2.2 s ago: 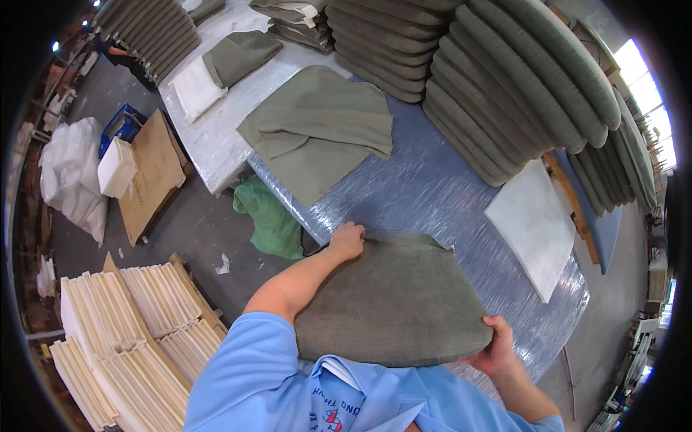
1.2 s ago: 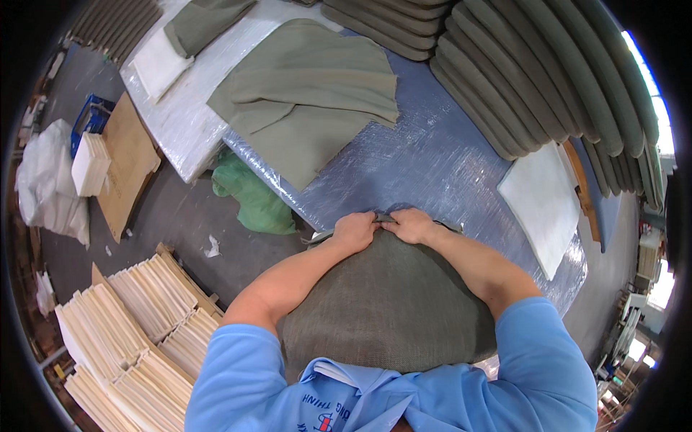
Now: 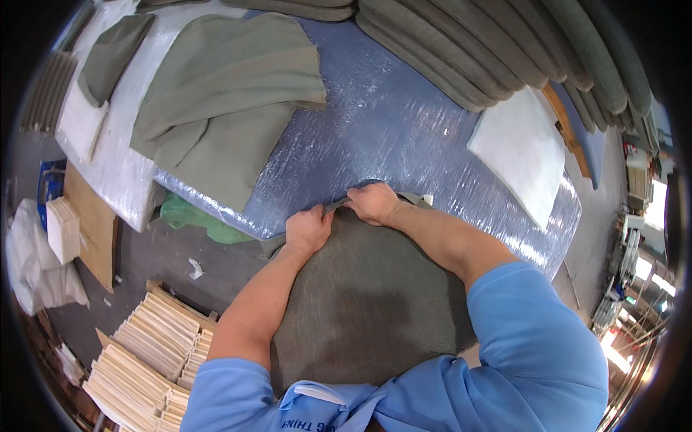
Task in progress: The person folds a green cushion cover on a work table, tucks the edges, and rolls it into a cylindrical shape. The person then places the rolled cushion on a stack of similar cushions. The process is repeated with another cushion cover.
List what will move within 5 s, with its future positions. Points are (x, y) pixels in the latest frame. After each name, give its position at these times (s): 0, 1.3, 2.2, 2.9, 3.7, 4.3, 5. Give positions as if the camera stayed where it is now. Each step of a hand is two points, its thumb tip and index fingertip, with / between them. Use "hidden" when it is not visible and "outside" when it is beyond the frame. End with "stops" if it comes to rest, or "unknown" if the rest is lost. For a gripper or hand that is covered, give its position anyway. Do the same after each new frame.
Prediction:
olive green covered seat cushion: (368, 297) (375, 297) (370, 314) (371, 273) (463, 319) (438, 323) (356, 337)
left hand: (333, 207)/(320, 213) (330, 207)/(314, 220) (255, 372)/(288, 352) (213, 308)/(258, 300) (419, 349)/(431, 288) (408, 342)/(422, 291) (361, 403)/(375, 383)
right hand: (345, 200)/(356, 196) (351, 202)/(368, 197) (538, 256)/(496, 274) (478, 184)/(447, 210) (511, 344)/(500, 275) (440, 334)/(475, 266) (422, 351)/(364, 342)

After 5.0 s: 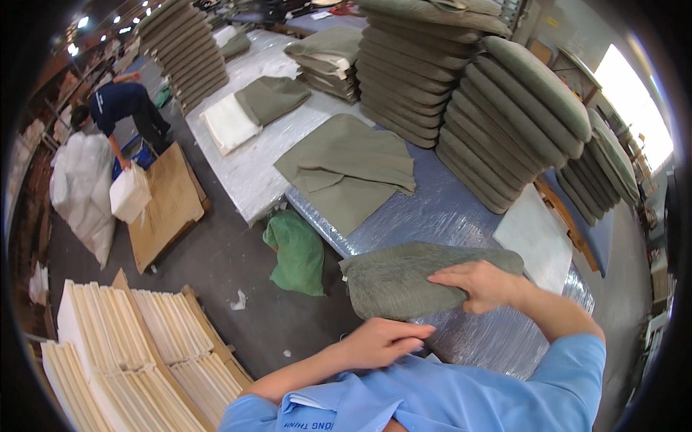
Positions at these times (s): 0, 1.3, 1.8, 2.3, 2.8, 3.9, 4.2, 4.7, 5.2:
olive green covered seat cushion: (424, 281) (421, 315) (414, 314) (417, 319) (419, 322) (415, 316) (428, 295) (446, 254) (430, 245)
left hand: (417, 343)/(430, 328) (393, 254)/(384, 251) (395, 247)/(385, 253) (401, 257)/(385, 264) (390, 254)/(380, 260) (384, 251)/(372, 260) (367, 255)/(367, 253) (343, 264)/(362, 268) (326, 246)/(356, 247)
right hand: (463, 305)/(431, 277) (402, 252)/(405, 252) (396, 247)/(405, 251) (400, 252)/(406, 253) (402, 254)/(411, 253) (407, 249)/(416, 251) (437, 233)/(436, 235) (517, 214)/(497, 232) (515, 200)/(490, 212)

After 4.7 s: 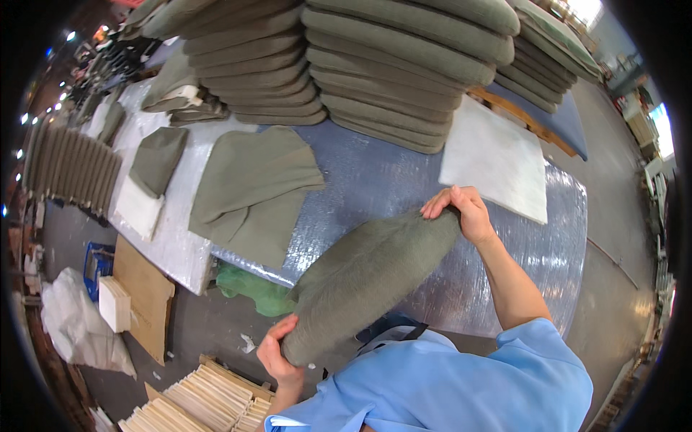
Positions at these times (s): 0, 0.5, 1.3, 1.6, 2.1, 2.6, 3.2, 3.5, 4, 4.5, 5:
olive green covered seat cushion: (370, 283) (353, 269) (355, 275) (347, 305) (336, 294) (331, 292) (341, 298) (353, 297) (349, 307) (345, 281) (359, 280)
left hand: (268, 339)/(293, 326) (250, 320)/(282, 301) (211, 291)/(246, 276) (231, 249)/(258, 231) (217, 246)/(232, 213) (229, 210)/(228, 198) (269, 268)/(250, 252) (274, 263)/(249, 250) (285, 282)/(257, 260) (314, 290)/(319, 256) (341, 304)/(330, 265)
right hand: (453, 184)/(434, 215) (447, 155)/(420, 184) (476, 208)/(466, 215) (435, 307)/(425, 307) (245, 206)/(237, 202) (253, 213)/(239, 203) (293, 243)/(271, 232) (303, 238)/(284, 233) (329, 258)/(300, 235) (364, 262)/(340, 229) (387, 279)/(368, 239)

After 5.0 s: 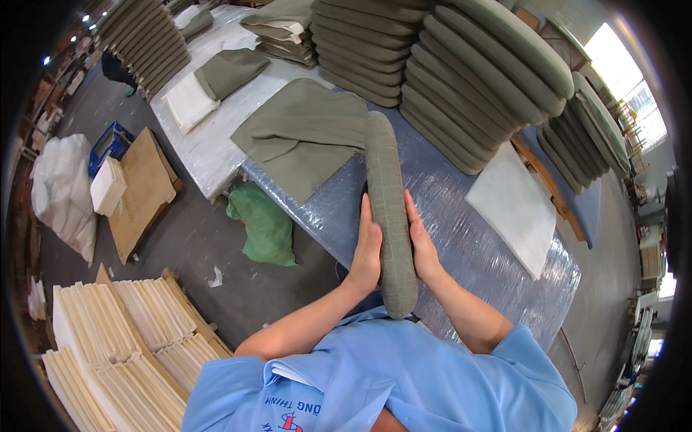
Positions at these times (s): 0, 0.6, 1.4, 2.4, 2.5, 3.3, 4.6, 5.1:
olive green covered seat cushion: (390, 216) (396, 219) (412, 216) (396, 206) (393, 206) (395, 215) (400, 219) (432, 249)
left hand: (374, 222)/(368, 197) (386, 249)/(377, 216) (400, 275)/(385, 239) (412, 91)/(414, 97) (413, 89)/(413, 94) (391, 213)/(379, 188) (392, 267)/(364, 239) (409, 253)/(438, 223)
right hand: (417, 220)/(406, 192) (421, 248)/(413, 214) (436, 266)/(424, 229) (431, 106)/(417, 101) (429, 105)/(415, 101) (421, 193)/(404, 181) (400, 172)/(408, 171) (492, 252)/(481, 260)

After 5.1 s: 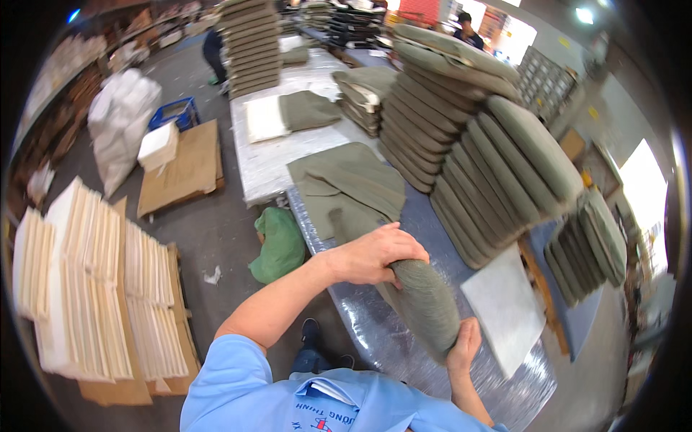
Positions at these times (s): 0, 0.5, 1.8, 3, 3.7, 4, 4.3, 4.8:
olive green covered seat cushion: (416, 294) (427, 291) (443, 292) (466, 284) (472, 277) (458, 279) (462, 276) (460, 271)
left hand: (397, 282)/(426, 263) (412, 282)/(418, 263) (445, 270)/(452, 243) (460, 256)/(465, 231) (451, 270)/(457, 247) (467, 211)/(466, 210) (465, 225)/(464, 214) (460, 229)/(462, 219)
right hand: (467, 318)/(456, 325) (440, 309)/(447, 282) (449, 290)/(467, 256) (494, 278)/(491, 230) (497, 311)/(490, 259) (501, 266)/(489, 231) (499, 258)/(489, 225) (495, 254)/(485, 223)

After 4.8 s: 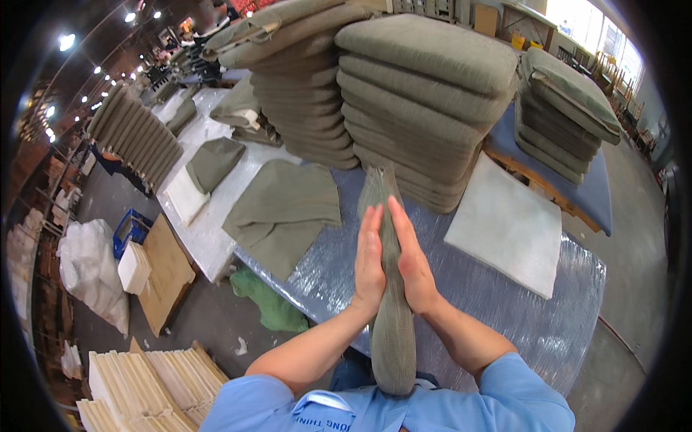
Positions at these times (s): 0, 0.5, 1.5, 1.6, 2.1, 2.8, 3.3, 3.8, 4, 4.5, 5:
left hand: (367, 231)/(373, 206) (366, 266)/(371, 232) (368, 187)/(370, 173) (367, 187)/(370, 174) (367, 211)/(369, 192) (366, 169)/(367, 160) (367, 160)/(370, 156) (367, 172)/(364, 159) (363, 177)/(361, 165) (367, 220)/(367, 199) (366, 187)/(360, 179)
right hand: (413, 256)/(396, 202) (411, 289)/(396, 227) (415, 205)/(408, 168) (419, 206)/(408, 170) (435, 215)/(413, 178) (412, 180)/(403, 152) (399, 157)/(389, 136) (416, 194)/(400, 169) (410, 200)/(395, 174) (409, 221)/(392, 190) (405, 195)/(403, 174)

